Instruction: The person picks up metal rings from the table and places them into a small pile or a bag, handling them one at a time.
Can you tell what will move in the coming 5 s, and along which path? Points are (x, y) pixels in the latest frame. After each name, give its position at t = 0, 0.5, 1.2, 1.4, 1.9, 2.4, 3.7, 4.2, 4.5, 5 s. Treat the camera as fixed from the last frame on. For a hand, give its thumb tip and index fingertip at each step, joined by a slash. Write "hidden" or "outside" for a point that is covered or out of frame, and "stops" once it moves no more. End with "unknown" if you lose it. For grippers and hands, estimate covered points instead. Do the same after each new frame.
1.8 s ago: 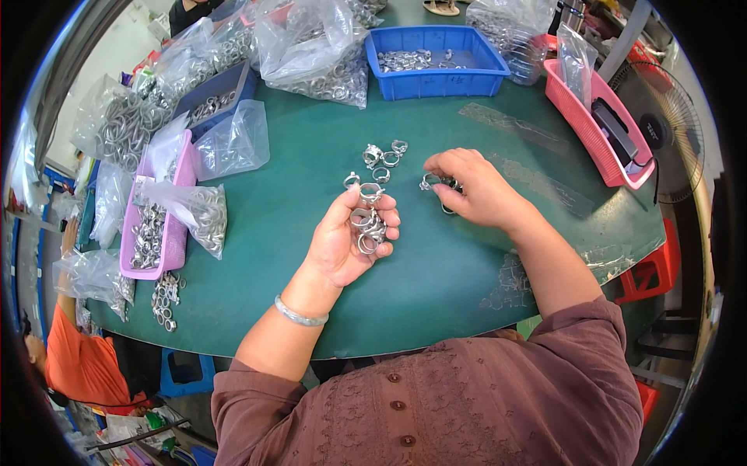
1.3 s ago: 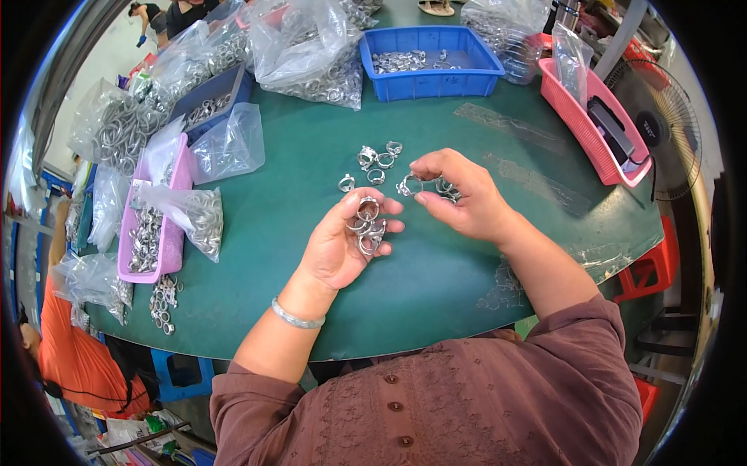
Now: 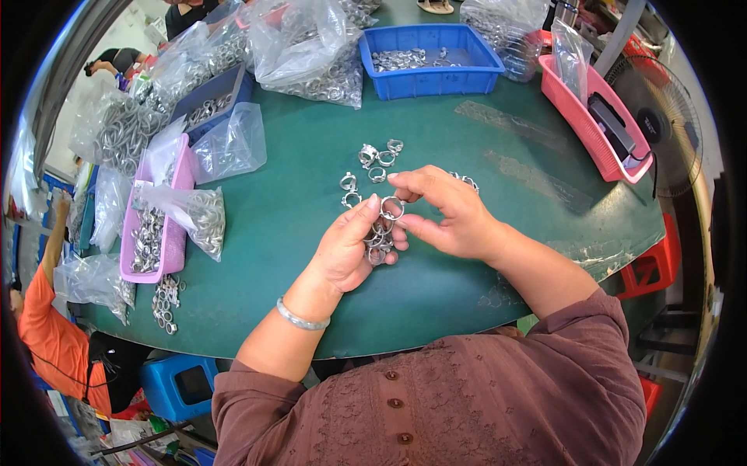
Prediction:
bunch of metal rings: (378, 240) (375, 244) (357, 226) (323, 221) (290, 264) (278, 251) stops
silver metal ring: (391, 209) (387, 210) (368, 198) hidden hidden hidden hidden hidden hidden hidden
silver metal ring: hidden hidden hidden (372, 231) (372, 231) (381, 227) (368, 204) (370, 207) stops
left hand: (368, 194)/(393, 208) (369, 198)/(398, 216) (349, 184)/(375, 171) (308, 184)/(326, 184) (306, 260)/(301, 246) (303, 262)/(304, 239) (351, 206)/(370, 201) (356, 210)/(370, 202) (361, 213)/(374, 207) (357, 208)/(374, 210)
right hand: (406, 219)/(392, 178) (399, 220)/(393, 194) (420, 206)/(412, 192) (419, 196)/(413, 181) (401, 223)/(393, 204) (389, 235)/(379, 219) (402, 216)/(388, 194) (400, 220)/(387, 204) stops

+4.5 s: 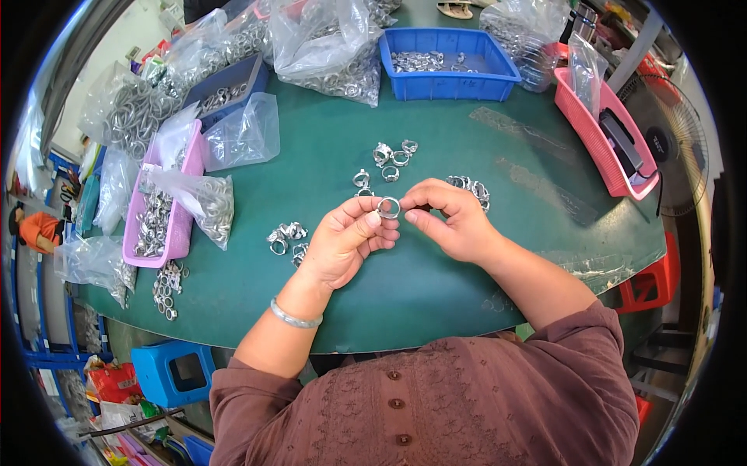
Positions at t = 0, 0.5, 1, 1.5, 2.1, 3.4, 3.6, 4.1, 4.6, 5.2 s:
silver metal ring: (389, 207) (387, 208) (389, 215) (393, 212) (322, 184) hidden hidden hidden hidden hidden
silver metal ring: (366, 217) (366, 217) (366, 217) (366, 217) (366, 217) (389, 213) (387, 214) (384, 214) (379, 210) (378, 208)
left hand: (374, 211)/(386, 206) (369, 206)/(386, 208) (369, 205)/(390, 226) (376, 205)/(388, 212) (308, 182)/(324, 177) (384, 217)/(387, 218) (383, 216)/(386, 220) (382, 216)/(386, 220) (376, 206)/(384, 215) (380, 212)/(386, 217)
right hand: (412, 217)/(403, 205) (409, 218)/(400, 208) (407, 216)/(398, 205) (404, 213)/(392, 215) (402, 216)/(394, 209) (391, 226)/(391, 206) (392, 226)/(390, 208) (390, 231)/(384, 208) (394, 229)/(383, 205) (392, 230)/(374, 200)

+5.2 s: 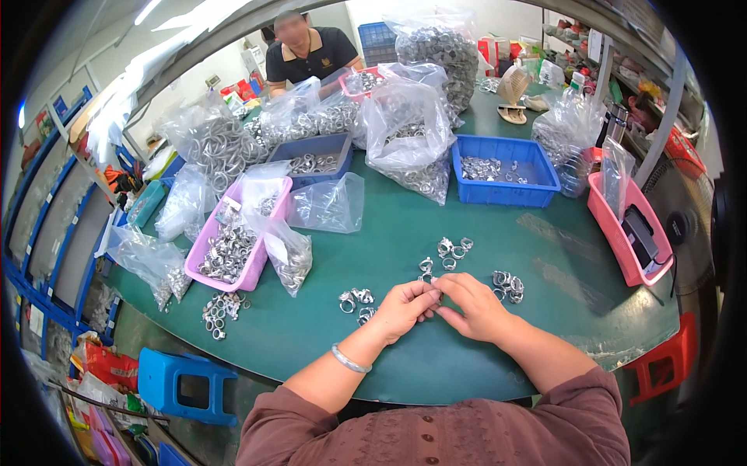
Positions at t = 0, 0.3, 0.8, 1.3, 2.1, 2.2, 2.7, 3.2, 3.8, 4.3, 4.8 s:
silver metal ring: (437, 289) (437, 289) (437, 291) (426, 314) (407, 324) (406, 324) (401, 317) (408, 315) (416, 313) (462, 278) (465, 301)
left hand: (436, 292)/(440, 297) (437, 294)/(440, 298) (436, 295)/(437, 299) (423, 314)/(425, 319) (407, 324)/(408, 329) (404, 324)/(405, 328) (398, 315)/(397, 321) unknown
right hand: (444, 308)/(436, 282) (442, 308)/(438, 282) (445, 303)/(438, 280) (438, 324)/(421, 306) (540, 334)/(541, 318) (557, 336)/(560, 323) (567, 335)/(569, 328) (568, 338)/(569, 332) (558, 330)/(562, 316) (478, 307)/(478, 277) (471, 314)/(472, 292)

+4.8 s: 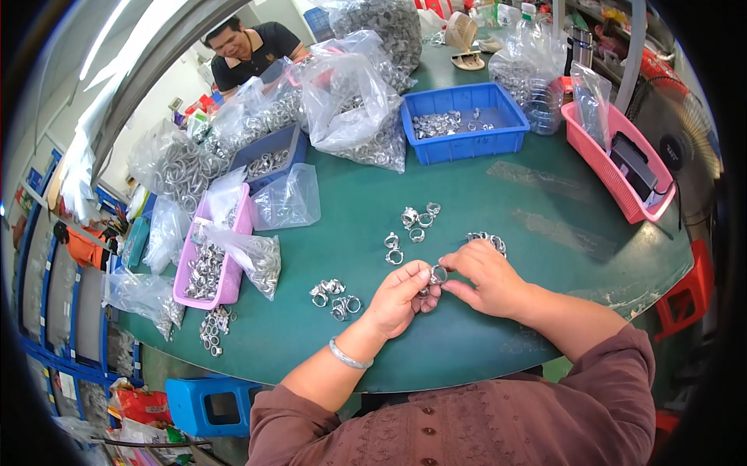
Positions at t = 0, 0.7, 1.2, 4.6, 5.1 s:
left hand: (424, 269)/(432, 278) (437, 279)/(441, 283) stops
right hand: (450, 287)/(444, 263) (450, 293)/(447, 275) stops

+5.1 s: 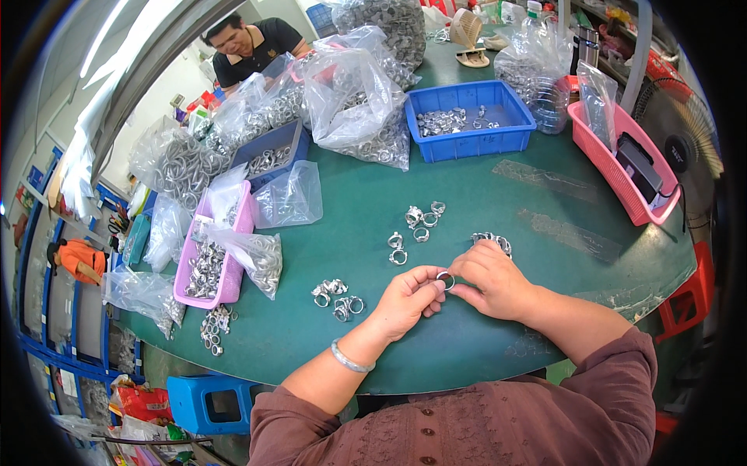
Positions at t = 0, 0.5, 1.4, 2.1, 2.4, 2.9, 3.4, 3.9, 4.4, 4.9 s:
silver metal ring: (445, 280) (445, 280) (442, 274) (443, 270) (442, 270) (441, 277) (437, 276) (421, 291) (427, 301) (429, 299)
silver metal ring: hidden hidden hidden hidden hidden hidden hidden (481, 263) (451, 280) (447, 281)

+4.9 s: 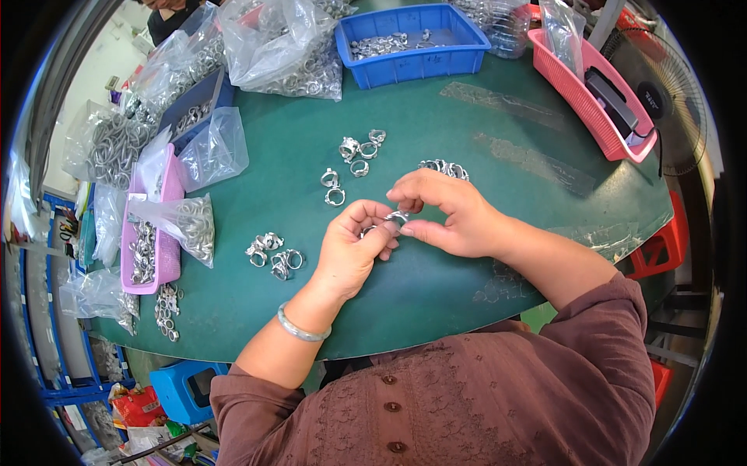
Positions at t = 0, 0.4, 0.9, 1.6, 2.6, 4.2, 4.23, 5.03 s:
silver metal ring: (396, 220) (390, 218) (379, 212) (368, 235) hidden hidden hidden hidden
silver metal ring: (428, 167) (428, 167) (430, 169) (415, 184) (394, 209) (363, 232) (364, 232) hidden
silver metal ring: (377, 136) (377, 136) (377, 136) (377, 136) (377, 136) (371, 195) (373, 195) (362, 219)
left hand: (391, 222)/(392, 214) (377, 216)/(393, 200) (362, 208)/(388, 191) (361, 201)/(377, 204) (386, 222)/(389, 188) (356, 194)/(372, 193) (358, 195)/(374, 195) (348, 199)/(361, 208)
right hand: (408, 228)/(398, 201) (406, 230)/(397, 208) (437, 180)/(431, 160) (429, 196)/(419, 173) (414, 217)/(409, 195) (386, 207)/(367, 168) (385, 209)/(366, 170) (382, 154)/(370, 136)

